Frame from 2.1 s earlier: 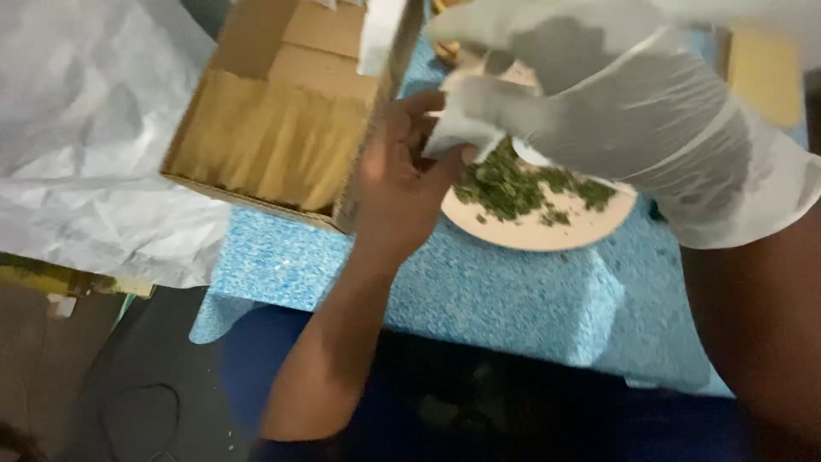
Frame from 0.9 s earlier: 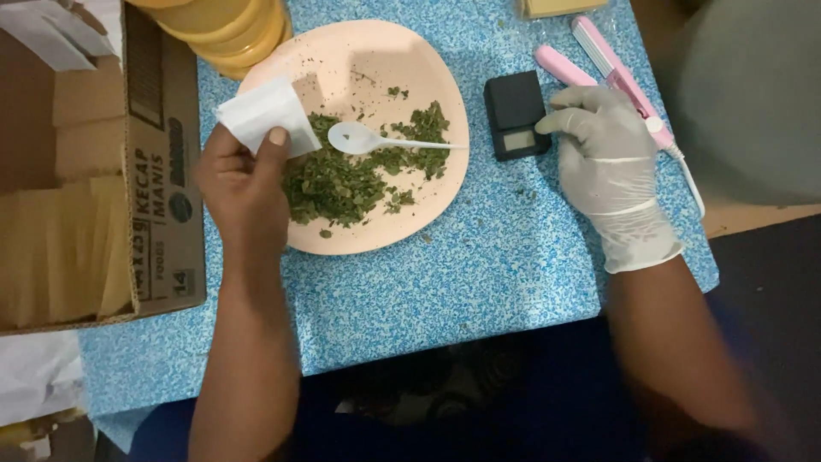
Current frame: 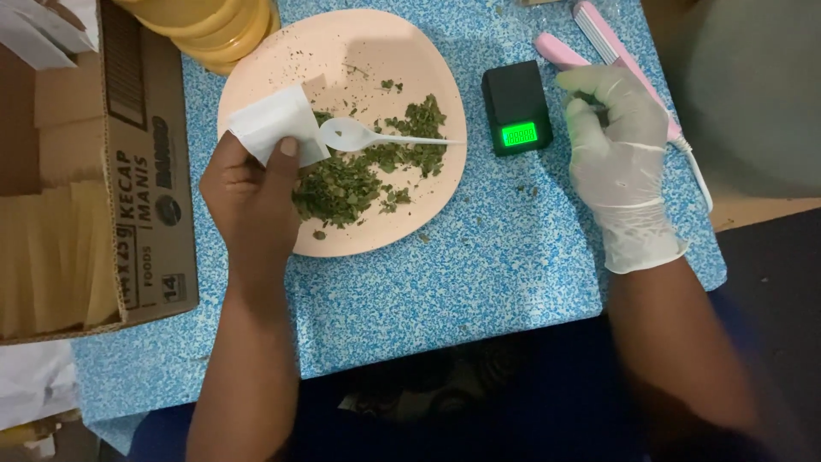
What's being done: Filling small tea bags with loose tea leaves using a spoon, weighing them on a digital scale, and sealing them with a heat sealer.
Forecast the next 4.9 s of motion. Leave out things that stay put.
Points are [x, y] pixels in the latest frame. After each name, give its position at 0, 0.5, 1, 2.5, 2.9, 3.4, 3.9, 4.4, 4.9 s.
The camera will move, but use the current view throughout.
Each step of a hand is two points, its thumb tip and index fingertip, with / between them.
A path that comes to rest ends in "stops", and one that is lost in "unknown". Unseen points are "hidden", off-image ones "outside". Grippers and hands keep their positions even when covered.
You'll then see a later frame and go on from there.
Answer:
white paper tea bag: [278, 124] [283, 128] [286, 130] [499, 95] [532, 94] [529, 113] [516, 89] [542, 61] [522, 74]
left hand: [288, 141]/[284, 126] [293, 143]/[288, 126] [297, 144]/[294, 130] [495, 133]/[485, 103] [505, 163]/[526, 98] [500, 120]/[483, 81] [501, 103]/[479, 74] [425, 92]/[403, 59] [420, 96]/[405, 62]
right hand: [577, 108]/[557, 86] [576, 102]/[559, 56] [578, 104]/[559, 49] [545, 131]/[557, 103] [541, 136]/[549, 80] [539, 116]/[538, 88] [544, 116]/[556, 67] [567, 86]/[588, 38] [546, 81]/[560, 46]

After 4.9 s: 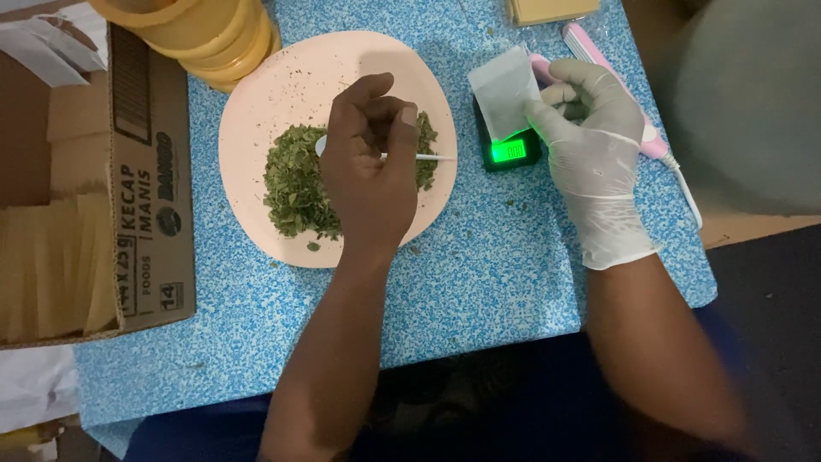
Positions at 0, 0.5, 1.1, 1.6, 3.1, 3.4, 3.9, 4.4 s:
right hand: [532, 100]/[544, 68] [564, 88]/[551, 70] [574, 92]/[562, 77] [575, 91]/[565, 75] [551, 105]/[540, 82] [546, 103]/[543, 83] stops

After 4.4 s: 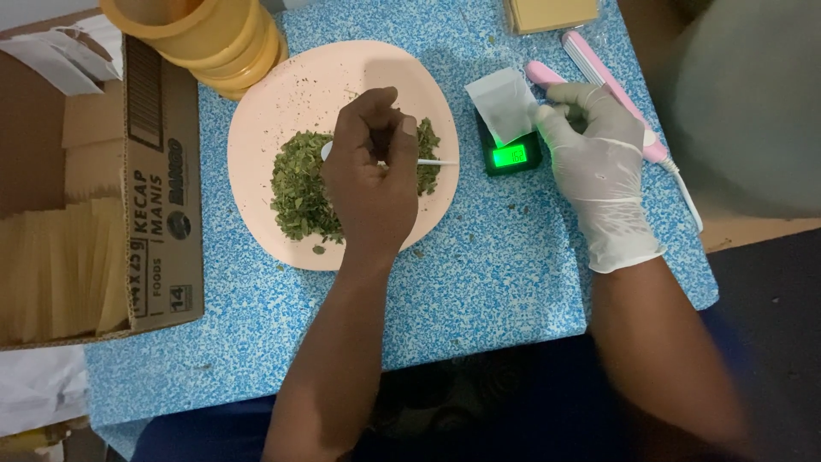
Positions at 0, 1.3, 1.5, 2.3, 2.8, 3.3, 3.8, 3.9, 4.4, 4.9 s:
white paper tea bag: [504, 105] [317, 124] [257, 158] [280, 171] [293, 175] [307, 174] [298, 161] stops
white plastic spoon: [422, 162] [422, 162] [395, 147] [427, 112] [392, 105] [390, 112] [394, 114] [400, 105] [402, 105] [415, 117]
left hand: [403, 123]/[391, 97] [288, 116]/[296, 108] [224, 163]/[234, 163] [237, 176]/[250, 189] [251, 175]/[256, 197] [267, 178]/[268, 198] [271, 186]/[248, 132] [268, 193]/[245, 140] [264, 191]/[240, 157] [259, 189]/[241, 157]
right hand: [541, 110]/[545, 90] [374, 146]/[378, 109] [374, 165]/[383, 148] [393, 119]/[396, 119] [351, 71]/[328, 101] [308, 63]/[309, 116] [333, 93]/[322, 125] [335, 85]/[310, 103] [334, 81]/[322, 109] [333, 119]/[339, 112]

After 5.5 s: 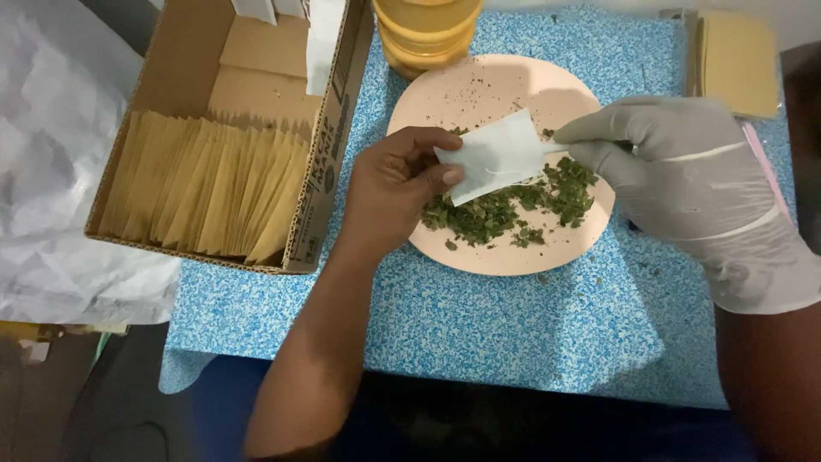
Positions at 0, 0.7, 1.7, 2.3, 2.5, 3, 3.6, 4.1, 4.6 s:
white paper tea bag: [491, 157] [489, 155] [489, 156] [477, 149] [483, 154] [486, 156] [477, 145] [462, 121] [436, 113]
white plastic spoon: [548, 148] [545, 149] [545, 148] [566, 134] [553, 143] [543, 152] [566, 132] [575, 135] [531, 167]
left hand: [459, 171]/[457, 148] [457, 168]/[457, 148] [455, 167]/[455, 148] [445, 161]/[442, 142] [452, 166]/[451, 144] [453, 165]/[457, 146] [444, 158]/[439, 141] [438, 154]/[417, 101] [440, 155]/[417, 104]
right hand: [576, 144]/[563, 132] [568, 145]/[560, 133] [580, 144]/[570, 134] [611, 140]/[598, 122] [599, 143]/[586, 134] [567, 153]/[558, 138] [612, 137]/[599, 120] [616, 142]/[605, 126] [559, 166]/[557, 164]

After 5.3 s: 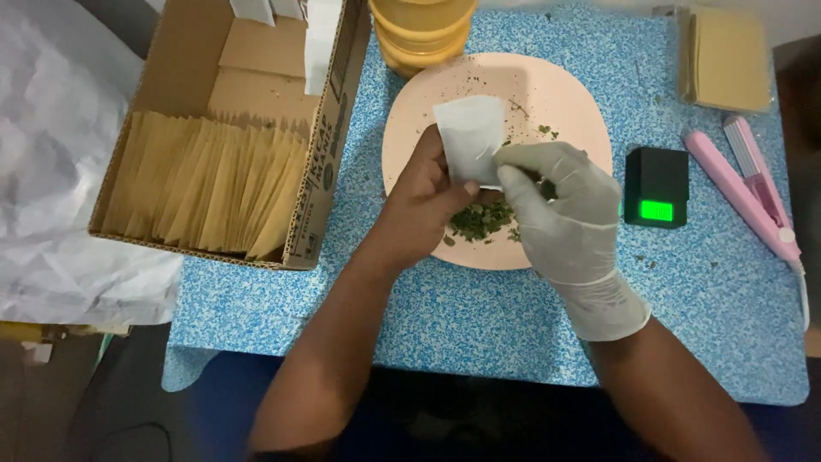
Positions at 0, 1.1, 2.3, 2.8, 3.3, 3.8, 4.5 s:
white paper tea bag: [471, 140] [506, 153] [507, 154] [638, 142] [706, 147] [693, 156] [700, 161]
left hand: [477, 177]/[479, 118] [497, 187]/[494, 138] [503, 192]/[492, 135] [507, 191]/[500, 134] [497, 178]/[496, 136] [482, 177]/[484, 139] [484, 179]/[487, 144]
right hand: [507, 162]/[504, 151] [557, 151]/[579, 108] [531, 174]/[560, 124] [659, 155]/[697, 105] [720, 162]/[764, 117] [710, 167]/[737, 128] [793, 156]/[795, 135]

